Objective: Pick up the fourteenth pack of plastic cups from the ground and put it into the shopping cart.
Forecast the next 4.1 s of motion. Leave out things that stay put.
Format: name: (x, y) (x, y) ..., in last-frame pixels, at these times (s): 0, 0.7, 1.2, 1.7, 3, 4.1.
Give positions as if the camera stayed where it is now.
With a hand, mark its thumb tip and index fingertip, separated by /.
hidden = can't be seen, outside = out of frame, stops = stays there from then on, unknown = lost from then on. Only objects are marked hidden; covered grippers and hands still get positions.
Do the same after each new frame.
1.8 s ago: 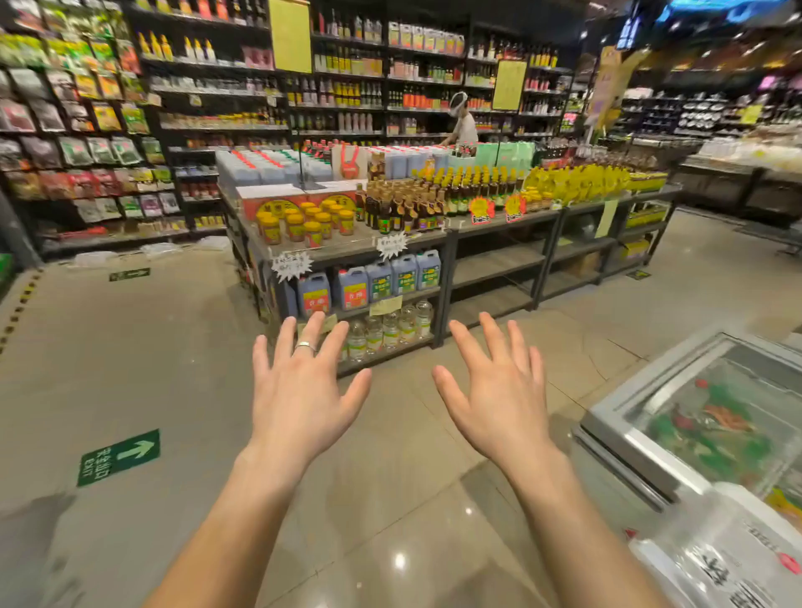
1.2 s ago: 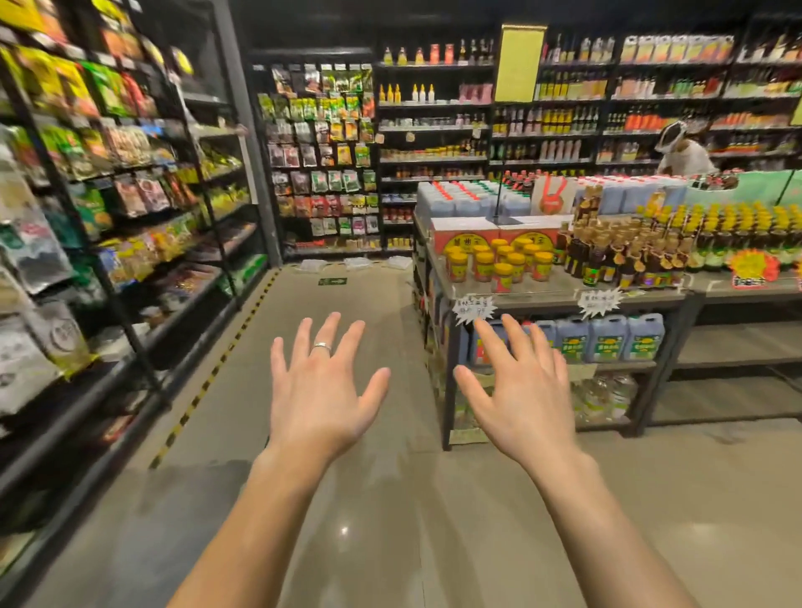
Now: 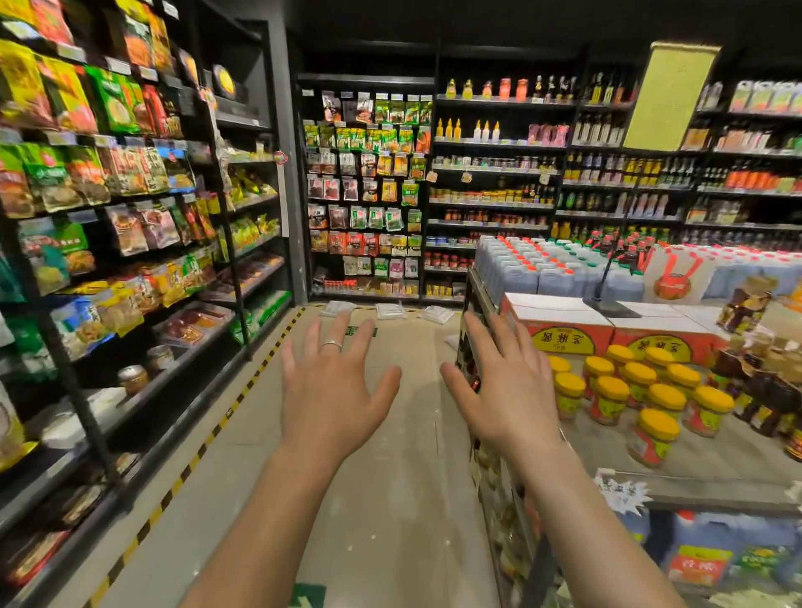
left hand: (397, 361)/(367, 310) (368, 266)/(354, 244) (378, 235)/(367, 218) (342, 223)/(332, 214) (331, 198)/(327, 192) (322, 192)/(319, 188)
right hand: (449, 358)/(471, 309) (406, 265)/(421, 247) (404, 234)/(414, 218) (368, 221)/(376, 208) (349, 200)/(354, 191) (335, 194)/(340, 186)

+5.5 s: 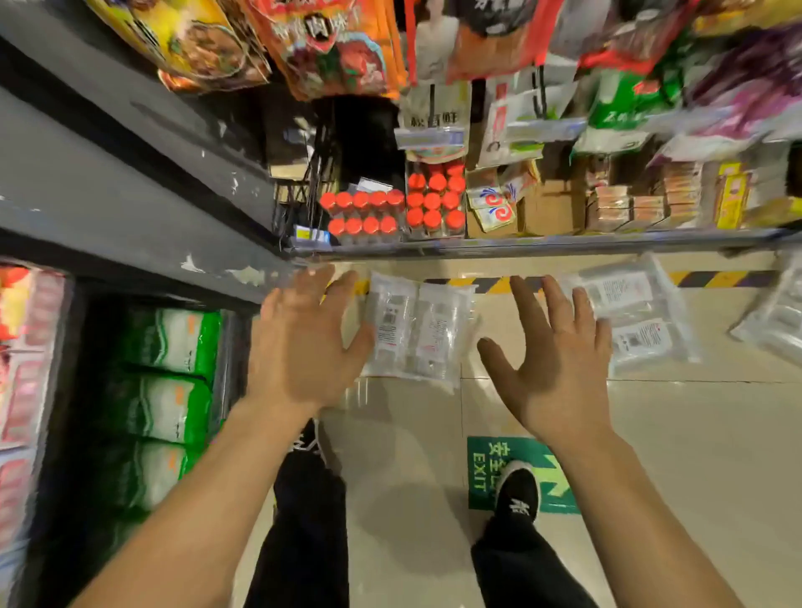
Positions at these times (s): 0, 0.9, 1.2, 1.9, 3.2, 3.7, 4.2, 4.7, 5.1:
clear pack of plastic cups: (416, 330) (417, 330) (461, 331) hidden hidden hidden hidden hidden hidden
left hand: (373, 318)/(351, 276) (391, 325)/(377, 302) (433, 323)/(424, 292) unknown
right hand: (486, 334)/(516, 278) (441, 335)/(464, 317) (498, 342)/(530, 322) unknown

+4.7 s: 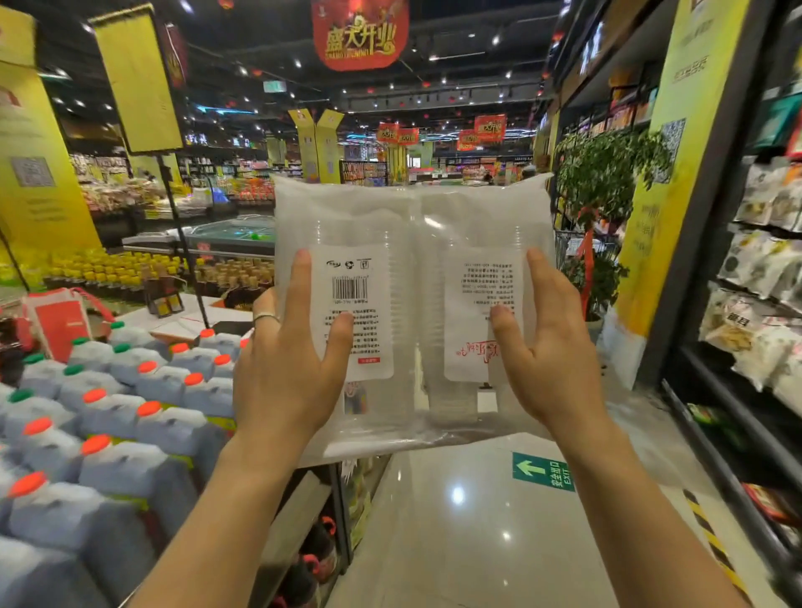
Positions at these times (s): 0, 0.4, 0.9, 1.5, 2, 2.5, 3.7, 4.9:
clear pack of plastic cups: (416, 316) (486, 253) (517, 238) (487, 213) (479, 208) (494, 197) (467, 193) (445, 194)
left hand: (345, 310)/(302, 244) (457, 240)/(431, 197) (498, 222)/(481, 190) (463, 195)/(452, 177) (462, 195)/(453, 179) (484, 186)/(478, 172) (458, 184)/(453, 175) (440, 190)/(435, 183)
right hand: (500, 301)/(535, 242) (554, 236)/(579, 200) (570, 223)/(591, 197) (514, 200)/(529, 182) (503, 197)/(515, 183) (517, 187)/(527, 175) (481, 186)/(487, 177) (456, 188)/(458, 182)

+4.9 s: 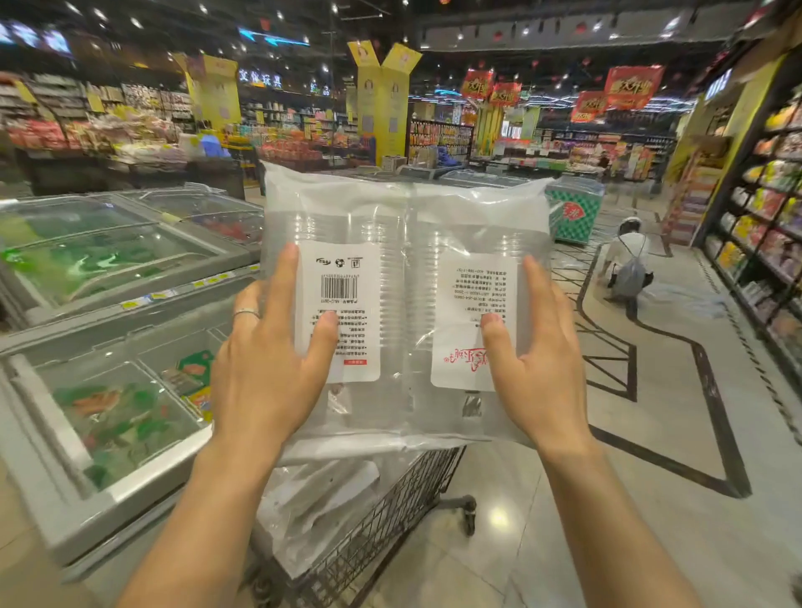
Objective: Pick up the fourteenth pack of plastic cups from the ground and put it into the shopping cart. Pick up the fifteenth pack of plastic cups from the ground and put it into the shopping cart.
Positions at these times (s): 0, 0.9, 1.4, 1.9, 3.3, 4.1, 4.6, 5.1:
clear pack of plastic cups: (407, 313) (336, 276) (304, 355) (306, 400) (342, 331) hidden hidden hidden
left hand: (329, 304)/(290, 237) (308, 272)/(278, 245) (282, 352)/(246, 342) (280, 388)/(246, 382) outside unknown
right hand: (488, 306)/(525, 248) (374, 259)/(379, 233) (329, 333)/(326, 312) (325, 370)/(321, 351) (90, 337)/(20, 262) unknown

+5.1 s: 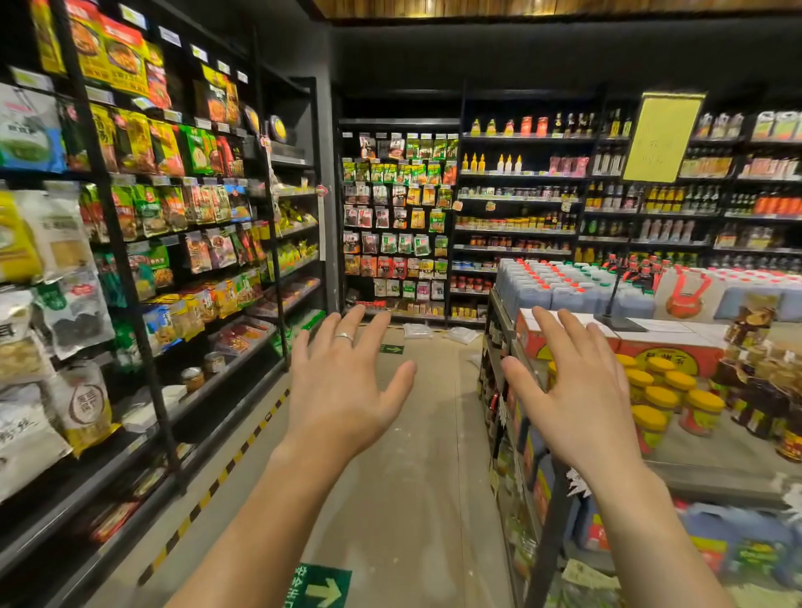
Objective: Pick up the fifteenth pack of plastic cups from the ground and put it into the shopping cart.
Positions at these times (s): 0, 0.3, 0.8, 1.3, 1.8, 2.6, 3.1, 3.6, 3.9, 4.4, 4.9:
left hand: (412, 357)/(385, 303) (402, 313)/(384, 278) (379, 252)/(372, 236) (393, 244)/(387, 229) (423, 236)/(416, 223) (417, 233)/(411, 225) (407, 232)/(402, 225) (409, 229)/(404, 224) (413, 227)/(409, 221) (415, 227)/(410, 223) (409, 224)/(407, 221)
right hand: (510, 357)/(535, 307) (470, 320)/(492, 285) (416, 255)/(436, 238) (423, 245)/(437, 233) (449, 235)/(458, 223) (438, 234)/(445, 225) (426, 235)/(432, 228) (423, 232)/(428, 227) (425, 229)/(429, 224) (426, 228)/(431, 225) (418, 227)/(423, 223)

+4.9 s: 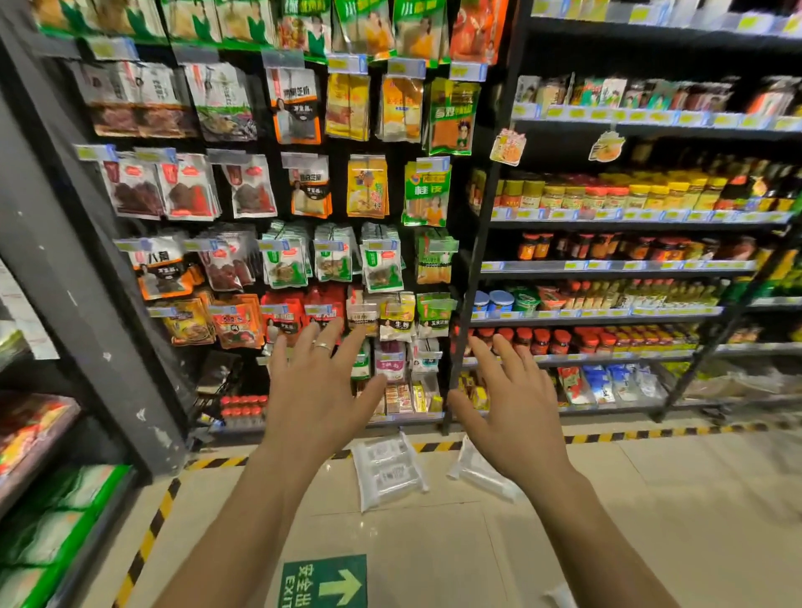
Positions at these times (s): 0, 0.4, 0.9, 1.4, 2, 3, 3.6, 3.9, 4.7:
clear pack of plastic cups: (387, 469) (387, 469) (387, 469) (387, 469) (387, 469) (402, 468) (476, 407) (509, 351) (484, 152)
left hand: (383, 363)/(362, 315) (393, 310)/(383, 284) (439, 292)/(435, 283) (430, 342)/(430, 339) (399, 419)/(405, 415) (398, 449)/(405, 437) (463, 386)/(470, 373) (495, 331)/(502, 315) (476, 151)/(486, 121)
right hand: (454, 382)/(473, 328) (435, 330)/(454, 301) (463, 302)/(480, 294) (454, 355)/(472, 354) (407, 432)/(425, 435) (406, 475)/(425, 480) (483, 417)/(505, 425) (517, 363)/(547, 367) (504, 167)/(533, 137)

